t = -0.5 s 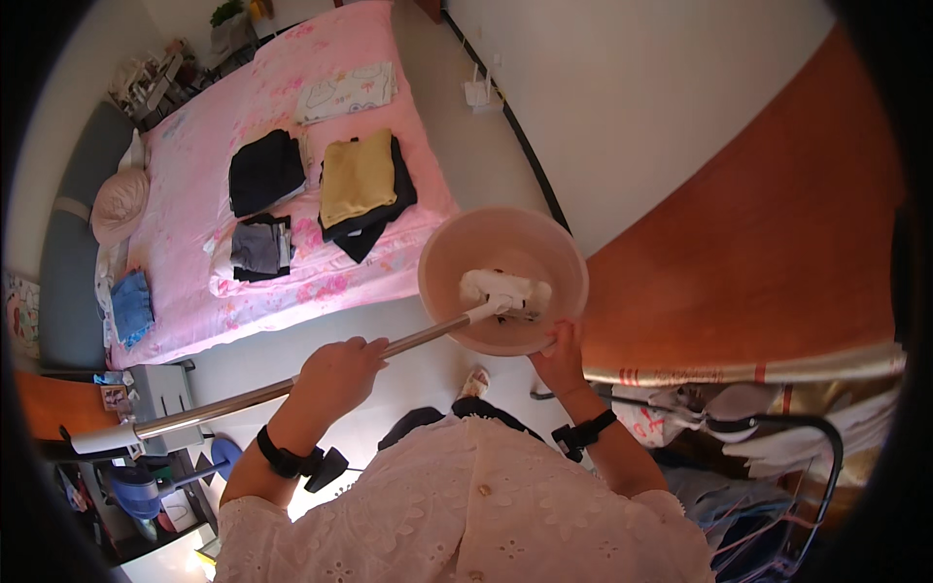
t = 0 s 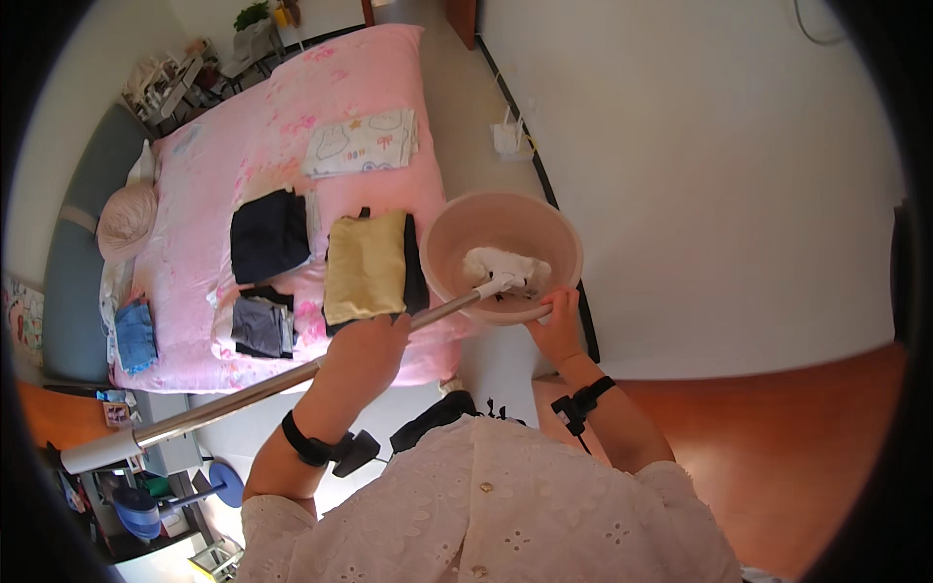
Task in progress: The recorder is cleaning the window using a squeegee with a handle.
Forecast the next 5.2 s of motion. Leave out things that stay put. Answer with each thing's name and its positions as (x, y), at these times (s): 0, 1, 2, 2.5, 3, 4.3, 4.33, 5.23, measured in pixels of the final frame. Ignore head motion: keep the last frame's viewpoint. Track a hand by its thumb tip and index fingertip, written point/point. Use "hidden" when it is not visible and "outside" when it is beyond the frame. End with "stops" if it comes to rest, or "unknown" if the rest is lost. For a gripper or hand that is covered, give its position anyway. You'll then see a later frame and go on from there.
pink plastic basin: (501, 254) (517, 115) (456, 4) outside outside outside outside outside
long-handled window squeegee: (426, 318) (486, 114) outside outside outside outside stops
left hand: (403, 342)/(400, 327) (467, 122)/(466, 116) outside outside outside outside outside outside
right hand: (525, 316)/(547, 301) (548, 152)/(558, 136) (485, 21)/(488, 11) outside outside outside stops

